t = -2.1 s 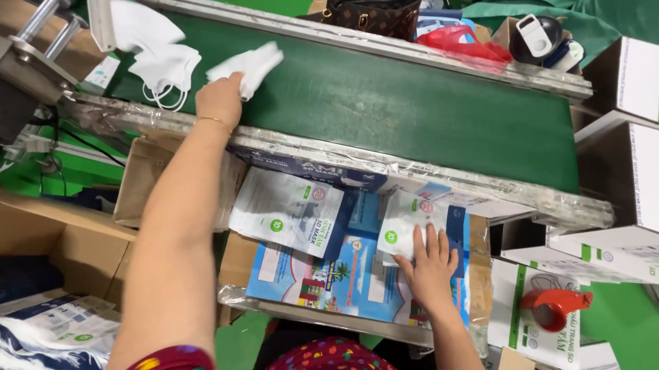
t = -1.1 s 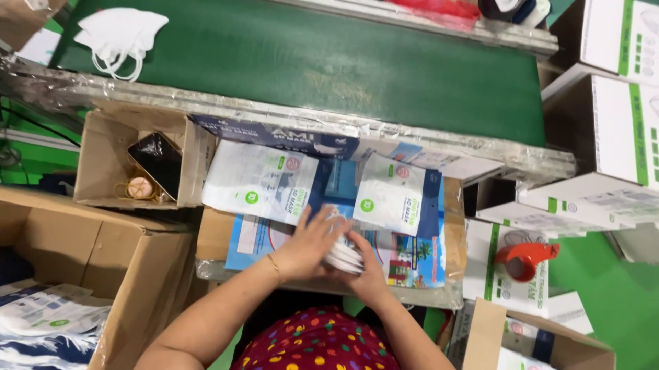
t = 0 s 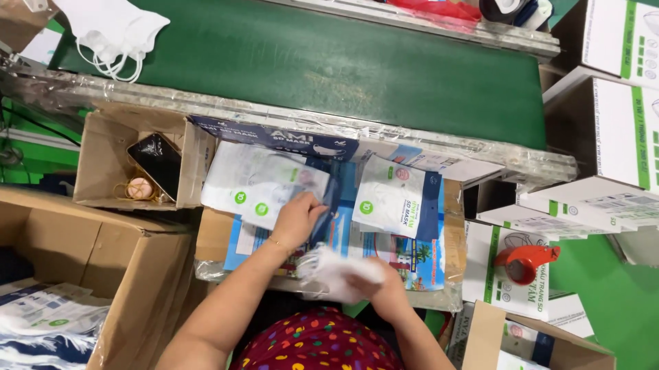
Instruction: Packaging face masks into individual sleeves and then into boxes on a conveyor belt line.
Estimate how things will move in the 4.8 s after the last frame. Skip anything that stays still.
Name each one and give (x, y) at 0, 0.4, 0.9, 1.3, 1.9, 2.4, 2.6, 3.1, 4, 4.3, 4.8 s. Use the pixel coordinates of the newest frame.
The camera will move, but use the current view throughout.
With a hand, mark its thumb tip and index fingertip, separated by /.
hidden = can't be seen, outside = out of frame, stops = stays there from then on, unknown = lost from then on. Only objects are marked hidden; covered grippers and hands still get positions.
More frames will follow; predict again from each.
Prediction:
stack of white face masks: (338, 273) (363, 238) (359, 253) hidden hidden hidden hidden hidden hidden hidden hidden
white and navy mask sleeve: (288, 192) (315, 214) (330, 261) (330, 282) (339, 277) (398, 198) (423, 210) hidden hidden hidden hidden
white and navy mask sleeve: hidden (299, 231) (313, 247) (313, 247) (313, 247) (313, 247) (313, 247) (313, 247) (313, 247) (313, 247) (290, 221)
stack of filled mask sleeves: (397, 196) (397, 196) (397, 196) (397, 196) (397, 196) (398, 201) (424, 215) (444, 308) (444, 301) (485, 358) (541, 367)
left hand: (322, 209)/(315, 208) (346, 256)/(340, 251) (342, 228)/(339, 228) (346, 246)/(343, 241) (349, 262)/(347, 257) (383, 187)/(359, 176) (390, 212)/(371, 167) (392, 297)/(418, 278) (391, 317)/(417, 262) (432, 365)/(461, 313) (300, 279)/(321, 244)
right hand: (350, 280)/(354, 269) (358, 246)/(366, 234) (357, 275)/(350, 266) (356, 272)/(362, 251) (354, 270)/(351, 262) (420, 198)/(430, 189) (433, 231)/(478, 208) (422, 352)/(450, 317) (444, 315)/(454, 302) outside/(512, 333) outside

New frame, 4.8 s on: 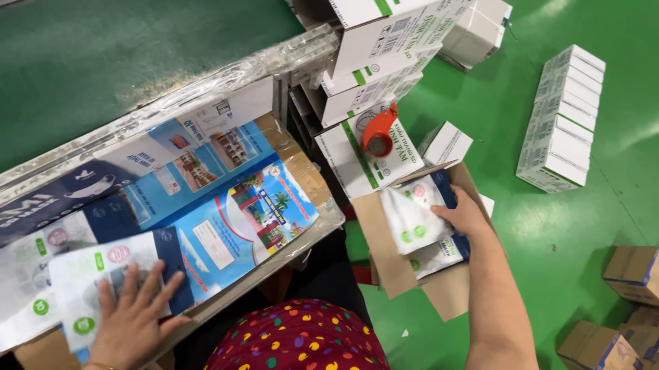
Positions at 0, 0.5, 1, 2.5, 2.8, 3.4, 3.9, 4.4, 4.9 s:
white and navy mask sleeve: (118, 286) (57, 295) hidden hidden hidden hidden hidden hidden hidden
stack of filled mask sleeves: (420, 212) (427, 213) (431, 231) (431, 231) hidden hidden hidden hidden hidden
white and green cardboard box: (422, 234) (422, 234) (459, 233) (437, 232) (426, 232) (425, 243) (430, 246) (423, 248) (417, 250)
red tape dispenser: (379, 134) (379, 134) (379, 134) (379, 134) (379, 134) (379, 134) (379, 134) (381, 136) (439, 258)
left hand: (187, 322)/(180, 275) (135, 268)/(98, 239) (365, 233)/(371, 228) (397, 287)/(415, 257) (396, 279)/(415, 252) (398, 221)/(387, 199) (411, 287)/(420, 238) (404, 293)/(419, 246) (396, 282)/(411, 246)
right hand: (432, 209)/(448, 187) (396, 215)/(410, 190) (397, 237)/(407, 210) (448, 198)/(446, 196) (410, 223)/(412, 216) (445, 253)/(468, 243) (410, 188)/(429, 164) (378, 151)/(398, 126) (462, 268)/(454, 254)

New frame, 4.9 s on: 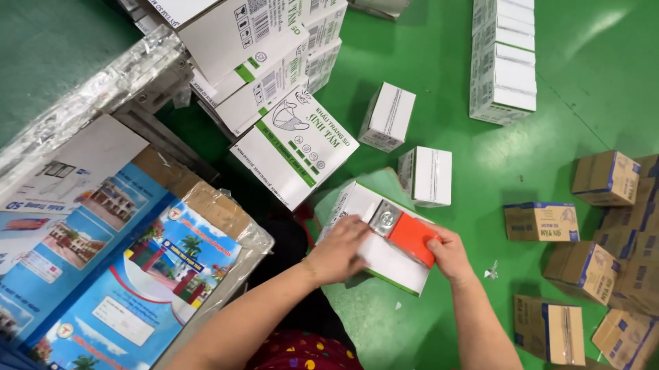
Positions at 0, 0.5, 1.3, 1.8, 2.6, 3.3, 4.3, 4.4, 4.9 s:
white and green cardboard box: (377, 236) (379, 236) (379, 236) (383, 234) (412, 195) (423, 67) stops
red tape dispenser: (406, 233) (401, 236) (404, 245) (480, 284) (464, 251) (380, 231) (614, 279) (600, 209) (323, 103)
white and green cardboard box: (237, 31) (237, 31) (237, 31) (237, 31) (237, 31) outside (399, 223) (397, 222) (408, 228)
left hand: (364, 276)/(370, 233) (367, 208)/(372, 220) (318, 200)/(300, 186) (362, 253)/(355, 210) (367, 191)/(357, 172) (153, 4)/(117, 9) (333, 234)/(342, 235) (340, 233)/(352, 234) (343, 253)/(355, 246)
right hand: (430, 238)/(421, 223) (422, 243)/(412, 223) (420, 248)/(413, 231) (489, 285)/(486, 270) (472, 247)/(468, 236) (367, 251)/(383, 225) (587, 282)/(658, 301) (557, 237)/(643, 221) (307, 122)/(322, 88)

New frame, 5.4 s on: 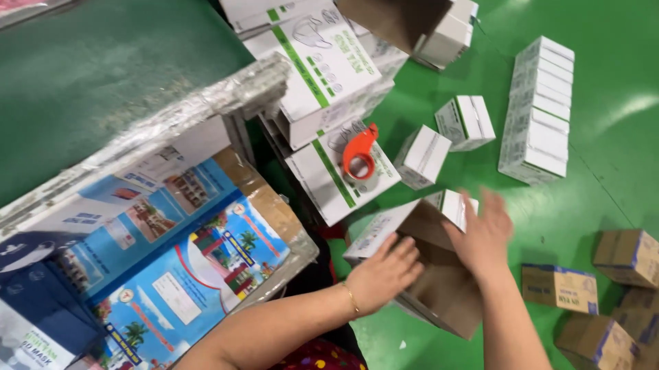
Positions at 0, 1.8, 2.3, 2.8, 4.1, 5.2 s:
white and navy mask sleeve: hidden outside outside outside (31, 342) (153, 356)
white and green cardboard box: (417, 265) (347, 260) stops
stack of white face masks: hidden outside (183, 242) (214, 274) (189, 252) hidden
left hand: (398, 280)/(412, 262) (56, 165)/outside (165, 277)/(145, 237) (219, 290)/(190, 244) (174, 283)/(165, 290) (179, 281)/(168, 288)

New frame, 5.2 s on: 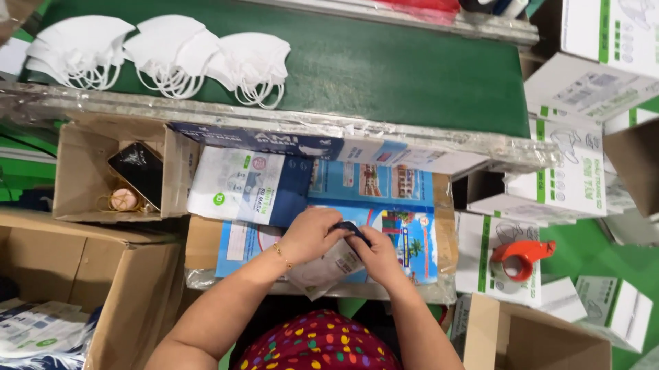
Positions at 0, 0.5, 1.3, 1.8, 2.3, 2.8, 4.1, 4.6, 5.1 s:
white and navy mask sleeve: (327, 263) (398, 195) (398, 195) (398, 195) (398, 195) (398, 195) hidden hidden hidden
stack of white face masks: (248, 63) (244, 39) (347, 232) (440, 284) (325, 231) (355, 235) hidden hidden hidden
white and navy mask sleeve: (250, 187) (250, 187) (250, 187) (251, 178) (291, 186) (324, 251) (396, 203) (401, 202) (401, 202)
stack of white face masks: (171, 51) (171, 51) (171, 51) (171, 51) (171, 51) (171, 51) (232, 63) (356, 183) (341, 246)
left hand: (347, 228)/(335, 226) (252, 76)/(231, 34) (330, 237)/(346, 212) (286, 188)/(285, 172) (318, 216)/(312, 211) (337, 227)/(334, 212) (272, 99)/(250, 55) (321, 205)/(333, 175) (325, 252)/(339, 219)
right hand: (354, 237)/(354, 238) (425, 213)/(449, 199) (339, 251)/(355, 220) (386, 251)/(383, 246) (335, 243)/(340, 223) (347, 251)/(346, 242) (418, 220)/(417, 211) (372, 237)/(396, 199) (336, 259)/(351, 222)

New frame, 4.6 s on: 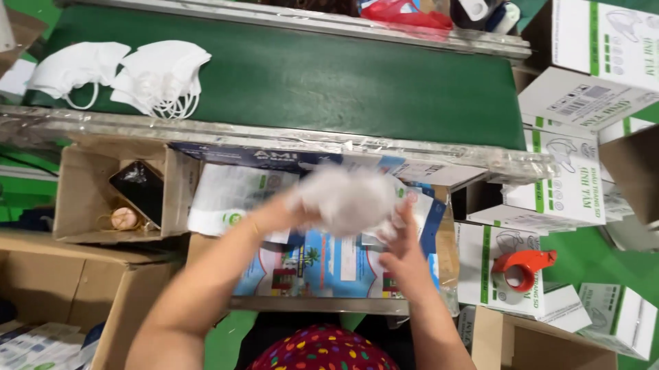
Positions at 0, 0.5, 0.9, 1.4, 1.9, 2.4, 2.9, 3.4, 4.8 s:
stack of white face masks: (350, 200) (339, 259) (342, 257) (343, 259) (352, 273) (335, 257) (331, 265) (365, 244) hidden
white and navy mask sleeve: (247, 201) (247, 201) (247, 201) (247, 201) (247, 201) (247, 190) (250, 189) (322, 208) (335, 288)
left hand: (323, 216)/(334, 186) (328, 263)/(342, 230) (329, 258)/(341, 231) (322, 253)/(340, 225) (297, 219)/(303, 205) (303, 201)/(298, 192) (299, 193)/(295, 187) (331, 244)/(319, 241) (339, 262)/(341, 255)
right hand: (374, 248)/(398, 210) (339, 269)/(354, 233) (338, 265)/(354, 233) (338, 263)/(353, 234) (367, 276)/(362, 262) (353, 266)/(345, 245) (343, 275)/(332, 250) (357, 237)/(356, 226) (352, 268)/(348, 260)

